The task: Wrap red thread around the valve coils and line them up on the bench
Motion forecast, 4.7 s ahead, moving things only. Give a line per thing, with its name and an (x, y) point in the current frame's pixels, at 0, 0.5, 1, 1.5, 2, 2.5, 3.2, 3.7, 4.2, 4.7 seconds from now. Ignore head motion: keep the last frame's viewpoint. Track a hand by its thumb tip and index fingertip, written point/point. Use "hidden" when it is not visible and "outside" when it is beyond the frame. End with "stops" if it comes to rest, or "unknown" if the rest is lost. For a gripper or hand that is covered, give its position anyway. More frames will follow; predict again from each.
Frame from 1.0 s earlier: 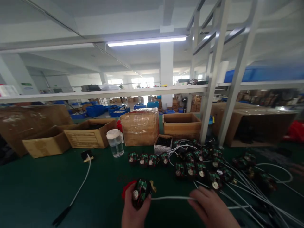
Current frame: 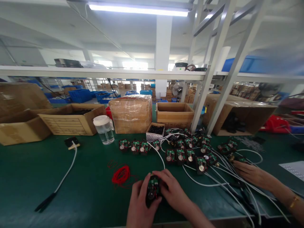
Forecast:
black valve unit with brass fitting and white cable: (153, 189) (160, 185) (160, 186) (158, 185) (158, 189) stops
thin red thread strand: hidden hidden hidden (127, 175) (127, 166) (119, 169) (111, 173) (130, 177) (135, 180) (146, 175)
left hand: (154, 195)/(149, 175) (158, 197)/(154, 174) (131, 188)/(134, 187) (127, 175)/(129, 180) (125, 163)/(124, 170) (112, 164)/(110, 170) (103, 170)/(103, 174) (129, 176)/(130, 174) (132, 175)/(133, 175) (132, 170)/(150, 177)
right hand: (163, 185)/(152, 174) (166, 183)/(157, 174) (169, 180)/(165, 169) (169, 180)/(164, 172) (147, 169)/(144, 163) (128, 169)/(127, 170) (124, 168)/(118, 167) (134, 182)/(129, 182) (139, 184)/(137, 184) (149, 176)/(146, 177)

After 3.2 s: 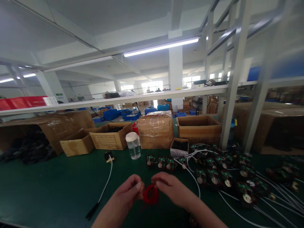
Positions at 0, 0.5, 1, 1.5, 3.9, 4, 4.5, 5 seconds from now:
black valve unit with brass fitting and white cable: (192, 220) (192, 220) (192, 220) (192, 220) (192, 220) (192, 220) (193, 212) (192, 213)
thin red thread strand: (148, 187) (165, 194) (170, 198) (180, 195) outside outside (193, 202) (190, 199)
left hand: (143, 183)/(142, 187) (165, 193)/(165, 191) (167, 192)/(168, 193) (166, 188)/(185, 198) outside outside (187, 203)/(189, 207) (185, 201)/(186, 204)
right hand: (157, 185)/(152, 183) (172, 200)/(164, 200) (175, 204)/(172, 204) (184, 196)/(180, 198) outside outside/(202, 226) (201, 205)/(193, 199) (198, 200)/(191, 199)

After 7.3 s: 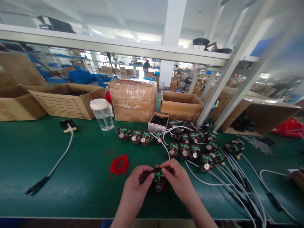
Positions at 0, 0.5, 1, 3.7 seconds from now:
left hand: (153, 174)/(153, 172) (151, 171)/(152, 169) (151, 172)/(152, 169) (151, 193)/(152, 168)
right hand: (164, 169)/(161, 169) (163, 171)/(161, 170) (165, 171)/(161, 169) (163, 188)/(159, 168)

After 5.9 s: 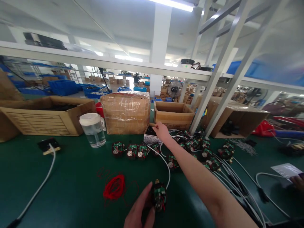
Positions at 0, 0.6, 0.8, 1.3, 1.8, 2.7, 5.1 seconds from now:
small black plastic piece: (153, 126) (175, 193) (177, 195) (173, 195) (165, 198) hidden hidden
left hand: (149, 207)/(151, 185) (160, 200)/(154, 185) (160, 198)/(155, 185) (159, 202)/(154, 187) stops
right hand: (152, 128)/(154, 129) (178, 193)/(175, 188) (180, 197)/(177, 192) (175, 196)/(172, 195) (169, 201)/(166, 201) (167, 201)/(162, 209) (204, 168)/(203, 163)

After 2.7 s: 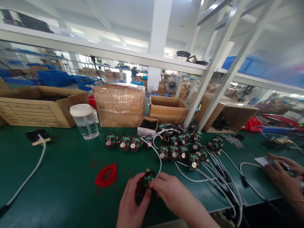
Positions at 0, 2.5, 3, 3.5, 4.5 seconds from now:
black valve unit with brass fitting and white cable: (149, 181) hidden hidden (218, 168) (206, 139)
right hand: (156, 187)/(150, 193) (192, 158)/(192, 154) (185, 156)/(186, 154) (253, 155)/(248, 155) (238, 159)/(235, 153)

